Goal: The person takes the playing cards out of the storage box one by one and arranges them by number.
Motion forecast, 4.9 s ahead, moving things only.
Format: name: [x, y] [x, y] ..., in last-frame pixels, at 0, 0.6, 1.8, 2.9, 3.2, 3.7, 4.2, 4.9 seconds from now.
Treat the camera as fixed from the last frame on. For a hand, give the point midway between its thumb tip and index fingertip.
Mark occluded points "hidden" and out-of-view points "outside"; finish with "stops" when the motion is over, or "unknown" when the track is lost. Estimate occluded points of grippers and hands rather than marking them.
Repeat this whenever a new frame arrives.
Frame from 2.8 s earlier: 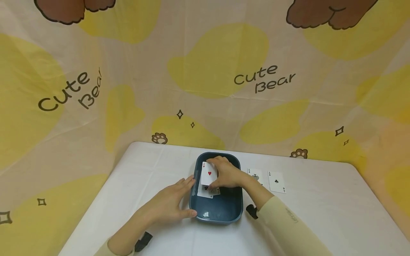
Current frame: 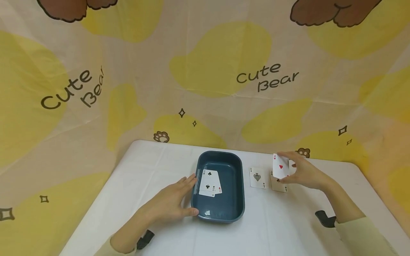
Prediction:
ace of hearts playing card: [281, 166] [295, 172] [298, 184] stops
right hand: [277, 168] [291, 174] [295, 187] [295, 175] [292, 168] [280, 165] [262, 164] [235, 170]

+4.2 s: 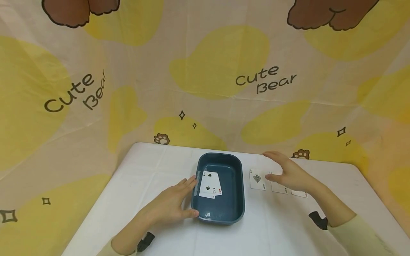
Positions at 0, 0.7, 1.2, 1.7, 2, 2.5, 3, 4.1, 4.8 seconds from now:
right hand: [262, 165] [235, 171] [218, 174] [207, 177] [205, 182] [205, 183] [204, 183] [204, 182] [204, 179]

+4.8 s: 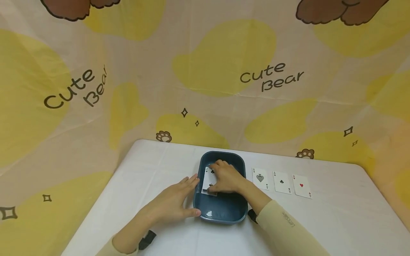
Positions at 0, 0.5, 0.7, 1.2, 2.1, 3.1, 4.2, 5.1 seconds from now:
two of clubs playing card: [211, 178] [214, 178] [215, 177] [223, 178] [250, 181] [265, 198] [263, 204] [262, 203]
right hand: [206, 178] [207, 177] [208, 178] [216, 178] [244, 181] [258, 198] [256, 204] [257, 203]

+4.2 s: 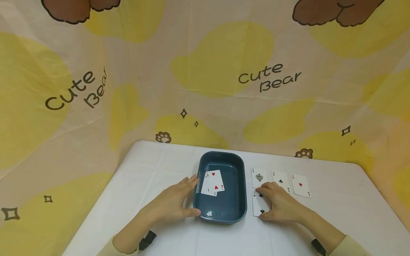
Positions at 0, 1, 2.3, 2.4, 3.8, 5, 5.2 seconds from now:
right hand: [255, 204] [256, 202] [244, 175] [238, 174] [210, 179] [210, 183] [210, 183]

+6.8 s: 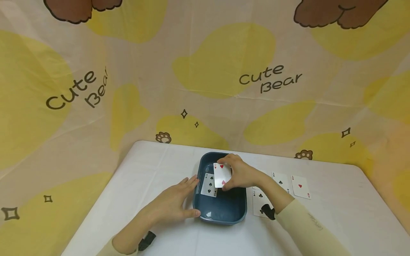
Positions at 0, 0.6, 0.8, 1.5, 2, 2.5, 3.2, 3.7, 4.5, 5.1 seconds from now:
two of hearts playing card: [222, 175] [236, 175] [241, 176] [260, 180] [275, 187] [285, 198] [285, 206] stops
right hand: [217, 176] [231, 176] [236, 177] [255, 181] [268, 188] [280, 198] [280, 208] stops

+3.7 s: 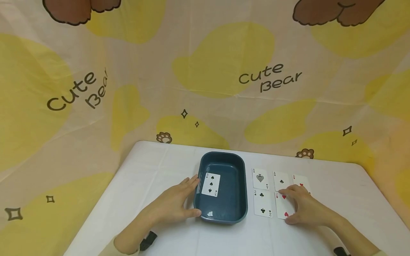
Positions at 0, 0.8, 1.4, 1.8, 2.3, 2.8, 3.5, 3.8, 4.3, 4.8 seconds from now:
right hand: [280, 208] [280, 209] [282, 208] [284, 196] [274, 187] [256, 182] [232, 180] [222, 181] [209, 180] [208, 181]

